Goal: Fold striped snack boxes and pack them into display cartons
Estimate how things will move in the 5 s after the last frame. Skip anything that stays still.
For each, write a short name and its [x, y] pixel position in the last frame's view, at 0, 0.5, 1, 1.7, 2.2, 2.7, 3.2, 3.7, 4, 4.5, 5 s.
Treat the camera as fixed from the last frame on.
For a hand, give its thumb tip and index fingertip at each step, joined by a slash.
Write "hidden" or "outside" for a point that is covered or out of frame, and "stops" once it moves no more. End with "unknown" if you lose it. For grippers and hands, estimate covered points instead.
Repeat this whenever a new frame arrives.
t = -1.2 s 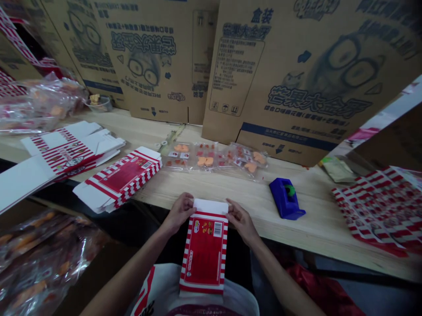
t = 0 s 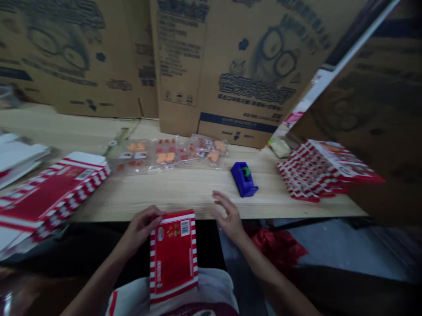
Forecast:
red striped snack box: [173, 255] [183, 249] [178, 234] [156, 241] [153, 202] [153, 202] [152, 199] [156, 203] [158, 205] [176, 223] [179, 252]
clear snack packet: [166, 153] [166, 153] [166, 153] [166, 153] [159, 149] [151, 144] [213, 190] [203, 193] [202, 194] hidden hidden
left hand: [166, 218]/[167, 219] [177, 212]/[176, 213] [186, 193]/[183, 194] [177, 210]/[179, 211] [119, 203]/[114, 203] [157, 226]/[167, 185] [162, 215]/[158, 180] [167, 222]/[168, 185] [173, 224]/[172, 187] [173, 209]/[160, 187] [170, 224]/[168, 224]
right hand: [218, 205]/[218, 196] [257, 183]/[258, 185] [257, 195]/[258, 199] [184, 219]/[185, 209] unknown

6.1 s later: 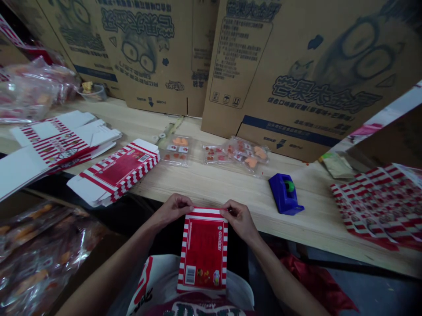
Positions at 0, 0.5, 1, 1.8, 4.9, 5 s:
red striped snack box: [204, 250] [206, 251] [207, 252] [215, 251] hidden hidden
left hand: [197, 210]/[195, 213] [202, 211]/[199, 215] [215, 215]/[211, 214] [227, 216]/[223, 212] [136, 173]/[112, 143] [135, 174]/[113, 141]
right hand: [221, 211]/[222, 214] [223, 211]/[228, 216] [267, 219]/[266, 208] [300, 216]/[295, 218] [131, 143]/[133, 142] [132, 145]/[135, 143]

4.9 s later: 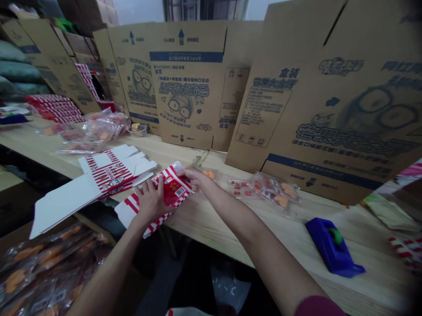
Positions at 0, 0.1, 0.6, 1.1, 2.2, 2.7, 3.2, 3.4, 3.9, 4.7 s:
red striped snack box: [158, 194] [158, 196] [185, 207] [260, 267] [258, 305] [263, 311] [261, 313] [263, 314] [270, 315] outside
left hand: [174, 205]/[160, 177] [174, 206]/[162, 176] [185, 207]/[177, 176] [238, 251]/[228, 234] [236, 249]/[233, 239] [235, 248]/[230, 253] [237, 259]/[237, 254] [237, 257]/[239, 252] [241, 254]/[243, 258] [240, 262]/[240, 262]
right hand: [174, 178]/[175, 176] [176, 180]/[178, 178] [199, 172]/[202, 172] [257, 245]/[254, 237] [266, 262]/[260, 249] [271, 262]/[263, 255] [269, 276]/[266, 271] [267, 271]/[265, 265] [271, 268]/[266, 265] [276, 279]/[269, 265]

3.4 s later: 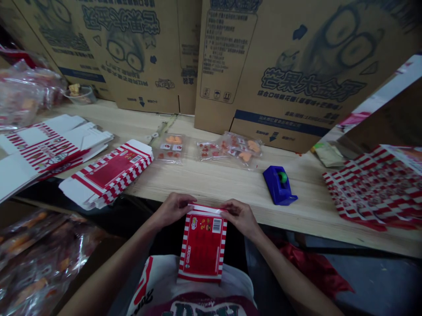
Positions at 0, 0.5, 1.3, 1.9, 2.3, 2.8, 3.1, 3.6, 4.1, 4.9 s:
red striped snack box: [203, 243] [206, 243] [203, 244] [209, 232] [206, 227] [194, 230] [172, 217] [183, 190] [188, 190] [188, 192]
clear snack packet: [171, 147] [171, 147] [171, 147] [171, 147] [171, 147] [171, 147] [171, 147] [171, 146] [234, 156] [238, 197]
left hand: [194, 207]/[198, 204] [197, 204]/[200, 207] [196, 210]/[197, 211] [209, 196]/[207, 195] [226, 189]/[221, 190] [217, 195]/[215, 196] [179, 185]/[179, 186] [173, 200]/[171, 178] [182, 209]/[191, 177] [192, 206]/[192, 176]
right hand: [221, 212]/[221, 209] [223, 209]/[220, 209] [226, 217]/[222, 208] [295, 190]/[294, 194] unknown

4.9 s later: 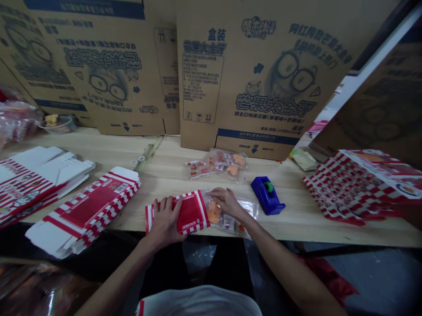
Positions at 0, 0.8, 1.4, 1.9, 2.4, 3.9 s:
red striped snack box: [179, 216] [188, 215] [207, 267] [207, 278] [204, 283] [209, 284]
left hand: [185, 231]/[182, 198] [197, 226]/[187, 198] [197, 250]/[191, 218] [193, 235]/[185, 228] [191, 240]/[191, 239] [206, 239]/[203, 236]
right hand: [216, 198]/[207, 196] [214, 217]/[226, 204] [224, 236]/[223, 220] [219, 233]/[222, 223] [213, 236]/[213, 234] [232, 249]/[229, 227]

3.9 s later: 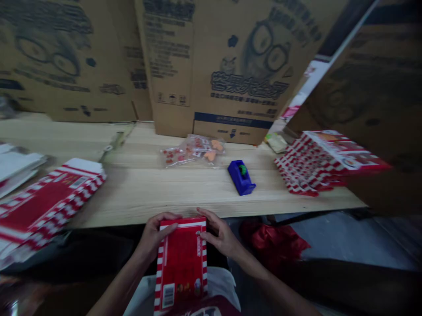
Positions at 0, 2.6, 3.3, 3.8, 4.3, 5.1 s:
red striped snack box: [181, 265] hidden [269, 190] stops
red striped snack box: [38, 203] hidden [27, 204] outside [158, 229] [169, 254]

